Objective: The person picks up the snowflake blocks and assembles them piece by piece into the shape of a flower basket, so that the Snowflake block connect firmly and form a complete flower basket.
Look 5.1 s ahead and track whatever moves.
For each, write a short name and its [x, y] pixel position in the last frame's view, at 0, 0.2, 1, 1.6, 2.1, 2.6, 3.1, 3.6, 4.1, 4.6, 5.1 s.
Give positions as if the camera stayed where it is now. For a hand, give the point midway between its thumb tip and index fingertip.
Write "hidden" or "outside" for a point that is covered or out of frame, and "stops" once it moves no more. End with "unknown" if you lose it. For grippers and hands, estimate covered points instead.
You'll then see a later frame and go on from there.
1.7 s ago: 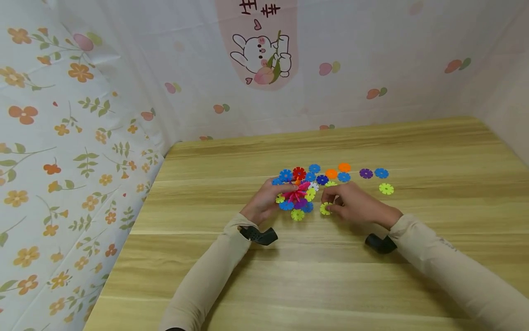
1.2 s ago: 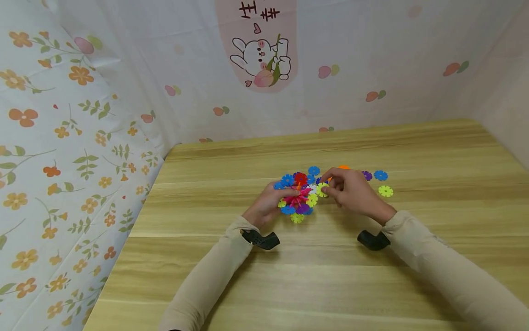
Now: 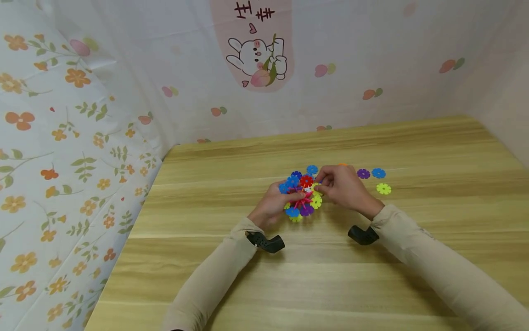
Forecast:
multicolored snowflake block assembly: [301, 197] [302, 195] [300, 193] [308, 170] [305, 161] [303, 176] [287, 185] stops
yellow snowflake block: [316, 187] [316, 186] [314, 181] [325, 163] [324, 157] hidden hidden hidden hidden hidden hidden
yellow snowflake block: [384, 188] [384, 188] [384, 188] [384, 188] [384, 188] [384, 188] [384, 188] [382, 187] [354, 183] [325, 173] [311, 171]
left hand: [309, 191] [310, 193] [303, 181] [291, 180] [300, 166] [301, 160] [294, 175] [292, 177] [293, 175] [292, 169] [294, 168]
right hand: [319, 189] [321, 188] [318, 187] [327, 165] [328, 160] [329, 183] [375, 189] [383, 190] [361, 185] [327, 173] [313, 170]

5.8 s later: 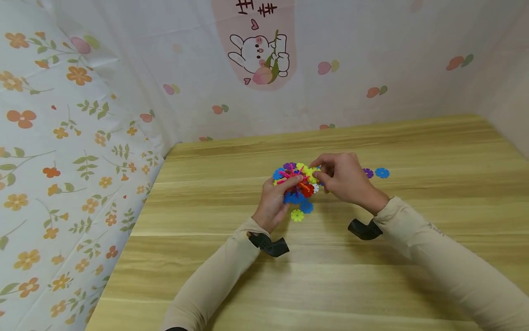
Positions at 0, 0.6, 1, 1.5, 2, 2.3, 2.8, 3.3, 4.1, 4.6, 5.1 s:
multicolored snowflake block assembly: [294, 182] [292, 186] [291, 188] [295, 190] [296, 192] [298, 193] [304, 194] [304, 195] [303, 196] stops
yellow snowflake block: [311, 172] [306, 176] [305, 176] [309, 182] [312, 184] [314, 185] [320, 190] [319, 191] [318, 194] stops
light blue snowflake block: [382, 173] [382, 173] [382, 173] [382, 173] [380, 171] [380, 174] [362, 165] [337, 171] [312, 177] [313, 179] [310, 181]
left hand: [302, 171] [299, 175] [295, 176] [299, 179] [301, 181] [303, 182] [308, 182] [308, 182] [308, 183] [310, 184] [303, 188]
right hand: [315, 173] [315, 173] [349, 166] [382, 169] [384, 171] [383, 172] [363, 164] [336, 170] [316, 178] [314, 180] [345, 173]

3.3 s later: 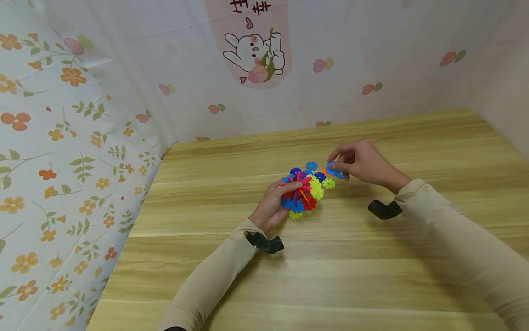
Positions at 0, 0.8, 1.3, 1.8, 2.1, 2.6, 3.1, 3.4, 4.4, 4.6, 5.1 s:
yellow snowflake block: [316, 188] [316, 191] [316, 191] [313, 194] [324, 194] [319, 196] [318, 201] [316, 204] [320, 205] [322, 206] [314, 201]
light blue snowflake block: [332, 168] [309, 174] [309, 176] [307, 178] [320, 180] [318, 180] [318, 184] [316, 186] [323, 189] [325, 189] [321, 186]
light blue snowflake block: [341, 175] [341, 175] [341, 175] [341, 175] [339, 172] [340, 172] [340, 175] [324, 169] [313, 176] stops
right hand: [333, 167] [312, 176] [311, 177] [341, 170] [341, 175] [343, 174] [343, 176] [328, 171] [317, 179] [317, 179] [316, 173]

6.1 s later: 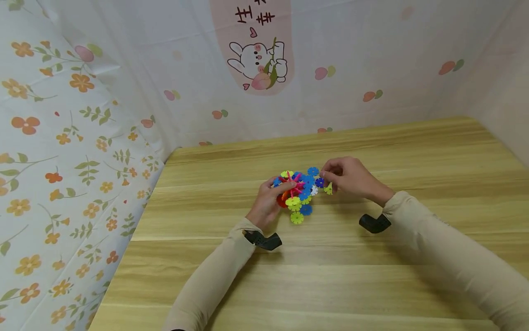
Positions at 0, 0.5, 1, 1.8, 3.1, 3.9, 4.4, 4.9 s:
multicolored snowflake block assembly: [295, 189] [297, 190] [299, 190] [300, 193] [294, 199] stops
yellow snowflake block: [293, 203] [296, 204] [296, 201] [293, 203] [285, 211] [284, 209] stops
yellow snowflake block: [328, 189] [328, 189] [327, 191] [319, 173] [306, 185] [307, 184] [308, 185] [313, 189]
right hand: [324, 178] [331, 193] [332, 188] [321, 172] [311, 175] [321, 184] [328, 183] [318, 176]

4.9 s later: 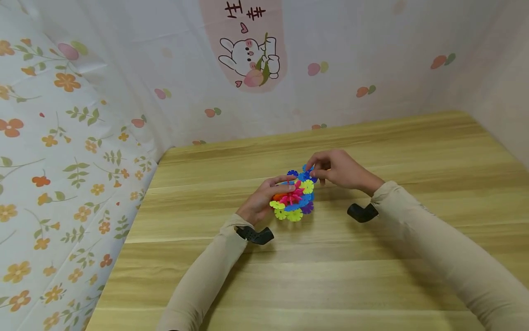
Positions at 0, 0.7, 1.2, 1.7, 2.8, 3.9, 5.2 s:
multicolored snowflake block assembly: [293, 199] [296, 198] [295, 195] [294, 178] [289, 184] [295, 189] [299, 192]
yellow snowflake block: [308, 187] [313, 189] [312, 190] [306, 180] [300, 191] [300, 191] [306, 199]
dark blue snowflake block: [311, 175] [305, 179] [302, 179] [308, 168] [306, 178] hidden [315, 187]
purple snowflake block: [361, 170] [361, 170] [361, 170] [361, 170] hidden [360, 170] [312, 173]
left hand: [298, 182] [302, 181] [296, 178] [288, 170] [291, 172] [292, 172] [293, 179]
right hand: [312, 174] [307, 176] [306, 176] [312, 164] [357, 169] [358, 176] [311, 175]

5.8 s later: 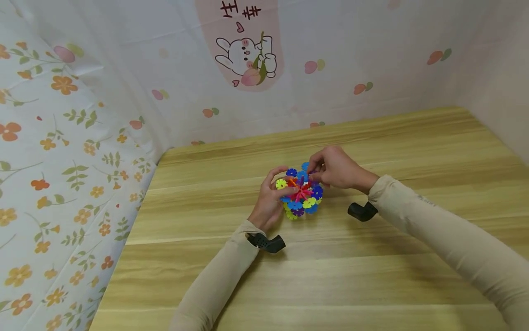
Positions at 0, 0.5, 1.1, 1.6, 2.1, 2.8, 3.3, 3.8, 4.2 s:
multicolored snowflake block assembly: [300, 192] [296, 190] [291, 192] [296, 195] [300, 197] [306, 199] stops
yellow snowflake block: [309, 202] [303, 196] [298, 202] [298, 207] [301, 210] [308, 211] [308, 218] [306, 214] [308, 213]
dark blue snowflake block: [317, 191] [311, 185] [308, 190] [310, 198] [314, 200] [321, 201] [321, 211] [318, 207] [320, 204]
purple snowflake block: [312, 177] [307, 176] [305, 178] [311, 185] [315, 187] [322, 189] [325, 197] [320, 192] [322, 191]
orange snowflake block: hidden hidden [324, 169] [315, 170] [308, 174] [311, 178] [316, 185] [311, 179] [311, 179]
left hand: [296, 177] [293, 176] [288, 177] [294, 176] [299, 178] [304, 179] [307, 182] [302, 182] [307, 188]
right hand: [314, 179] [308, 171] [325, 173] [316, 169] [310, 174] [313, 178] [319, 184] [313, 180] [312, 179]

